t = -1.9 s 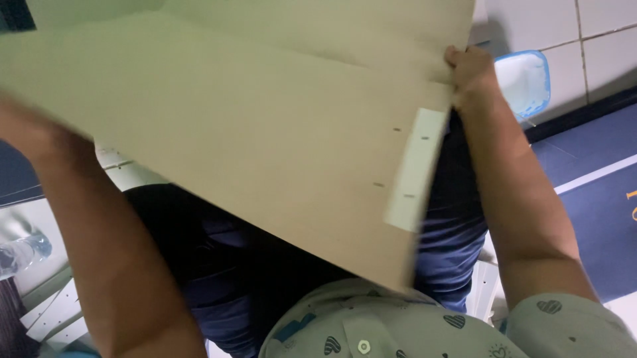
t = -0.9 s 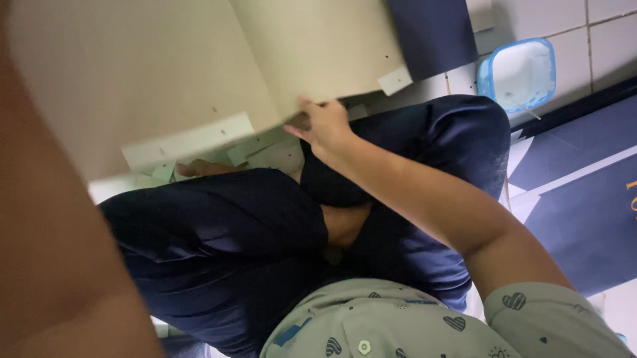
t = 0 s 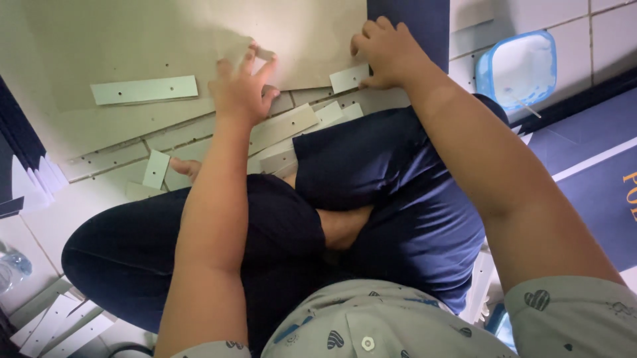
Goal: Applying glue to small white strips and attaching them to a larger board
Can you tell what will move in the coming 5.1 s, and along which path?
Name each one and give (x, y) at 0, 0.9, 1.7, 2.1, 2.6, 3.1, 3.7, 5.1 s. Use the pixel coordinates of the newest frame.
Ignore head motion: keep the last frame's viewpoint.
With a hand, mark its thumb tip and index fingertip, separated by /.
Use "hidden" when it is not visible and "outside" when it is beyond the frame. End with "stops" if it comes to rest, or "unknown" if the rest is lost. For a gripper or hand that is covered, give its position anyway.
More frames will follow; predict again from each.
navy POLO paper bag sheet with tan inside: (234, 45) (232, 53) (235, 54) (236, 53) (237, 53) (236, 52) (238, 42) (256, 28)
left hand: (277, 90)/(271, 57) (274, 91)/(271, 57) (274, 90)/(270, 56) (274, 89)/(269, 57) (273, 89)/(269, 55) (275, 90)/(269, 55) (329, 103)/(341, 76) (382, 95)/(388, 52)
right hand: (362, 87)/(356, 52) (357, 87)/(351, 60) (358, 77)/(357, 48) (357, 75)/(356, 48) (358, 75)/(356, 47) (359, 77)/(354, 47) (351, 77)/(355, 28) unknown

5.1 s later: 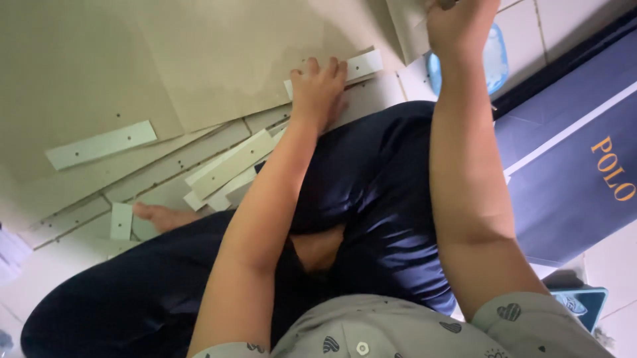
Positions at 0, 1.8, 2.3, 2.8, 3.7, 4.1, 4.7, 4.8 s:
navy POLO paper bag sheet with tan inside: (199, 60) (224, 46) (213, 47) (204, 54) (194, 31) (201, 44) stops
left hand: (342, 104)/(338, 62) (347, 60)/(346, 48) (317, 45)/(324, 25) (282, 46)/(285, 23) (282, 20)/outside (295, 35)/outside (298, 45)/outside (297, 45)/outside

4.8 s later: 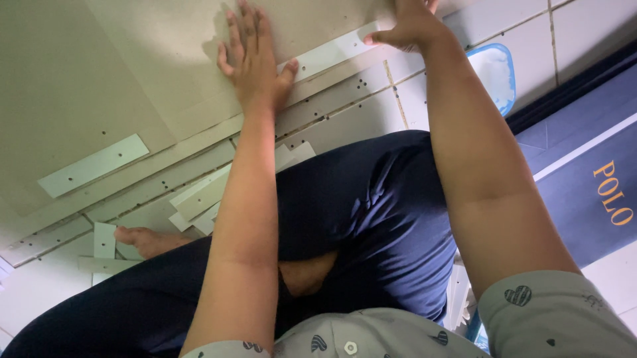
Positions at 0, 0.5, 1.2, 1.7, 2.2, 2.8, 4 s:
navy POLO paper bag sheet with tan inside: (189, 60) (191, 63) (187, 77) (195, 102) (195, 107) (194, 104) (196, 97)
left hand: (293, 63)/(259, 10) (291, 65)/(259, 11) (288, 79)/(259, 28) (295, 102)/(262, 57) (297, 114)/(267, 68) (292, 110)/(266, 62) (284, 96)/(261, 49)
right hand: (364, 43)/outside (364, 41)/outside (362, 41)/(382, 1) (367, 70)/(392, 33) (368, 79)/(394, 54) (361, 77)/(390, 54) (360, 33)/(371, 26)

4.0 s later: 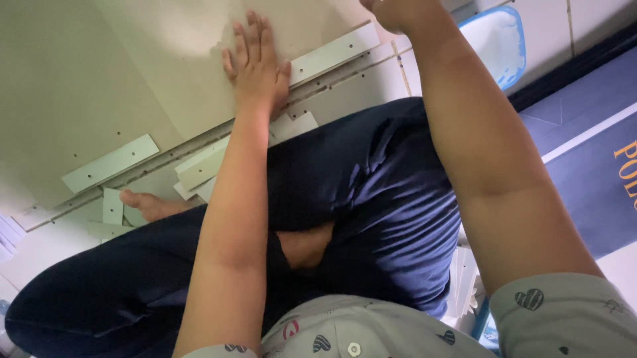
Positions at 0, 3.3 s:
navy POLO paper bag sheet with tan inside: (199, 65) (184, 53)
right hand: (361, 0)/outside outside

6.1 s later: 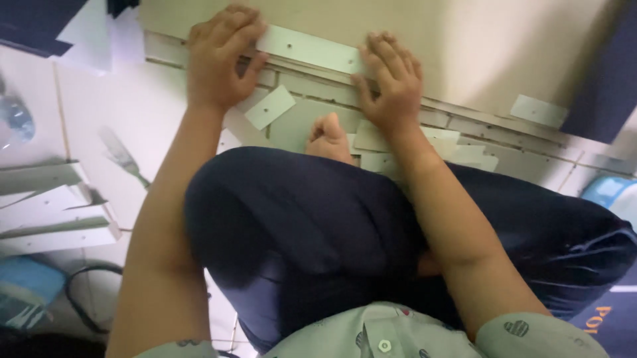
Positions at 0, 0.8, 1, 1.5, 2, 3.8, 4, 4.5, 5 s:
navy POLO paper bag sheet with tan inside: (398, 45) (401, 31) (401, 31) (401, 31) (401, 31) (571, 113) (542, 94) (529, 92) (517, 91)
left hand: (266, 50)/(263, 27) (270, 50)/(280, 37) (269, 50)/(281, 35) (265, 50)/(286, 37) (266, 56)/(281, 33) (541, 10)/(538, 11) (485, 39)/(458, 29) (483, 59)/(446, 45) (446, 81)/(414, 77)
right hand: (358, 71)/(361, 50) (361, 69)/(360, 60) (362, 69)/(361, 60) (322, 75)/(309, 51) (325, 70)/(319, 39) (559, 123)/(551, 124) (534, 131)/(529, 129) (525, 133)/(520, 139) (516, 133)/(532, 138)

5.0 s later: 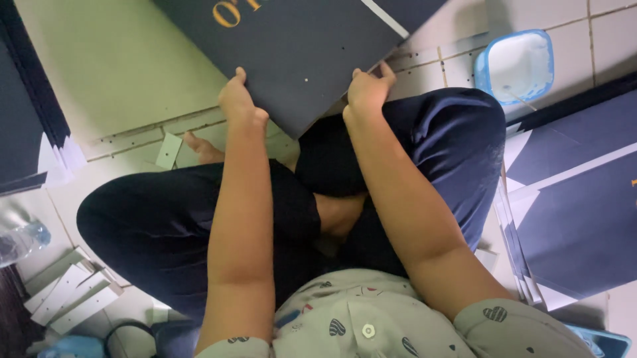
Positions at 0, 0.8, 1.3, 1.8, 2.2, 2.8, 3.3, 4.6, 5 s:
navy POLO paper bag sheet with tan inside: (299, 45) (272, 55) (275, 52) (291, 17) (321, 20) (309, 41) (314, 39) (50, 128) outside
left hand: (241, 69)/(238, 80) (311, 100)/(316, 86) (122, 55)/(118, 52) (120, 57)/(116, 55) (152, 59)/(159, 65) (182, 68)/(172, 45) (179, 85)/(170, 42) unknown
right hand: (357, 71)/(385, 67) (335, 68)/(363, 77) (325, 72)/(336, 71) (373, 37)/(388, 12) outside (449, 18)/outside (459, 10)/outside (72, 61)/(63, 26) (56, 82)/(35, 61)

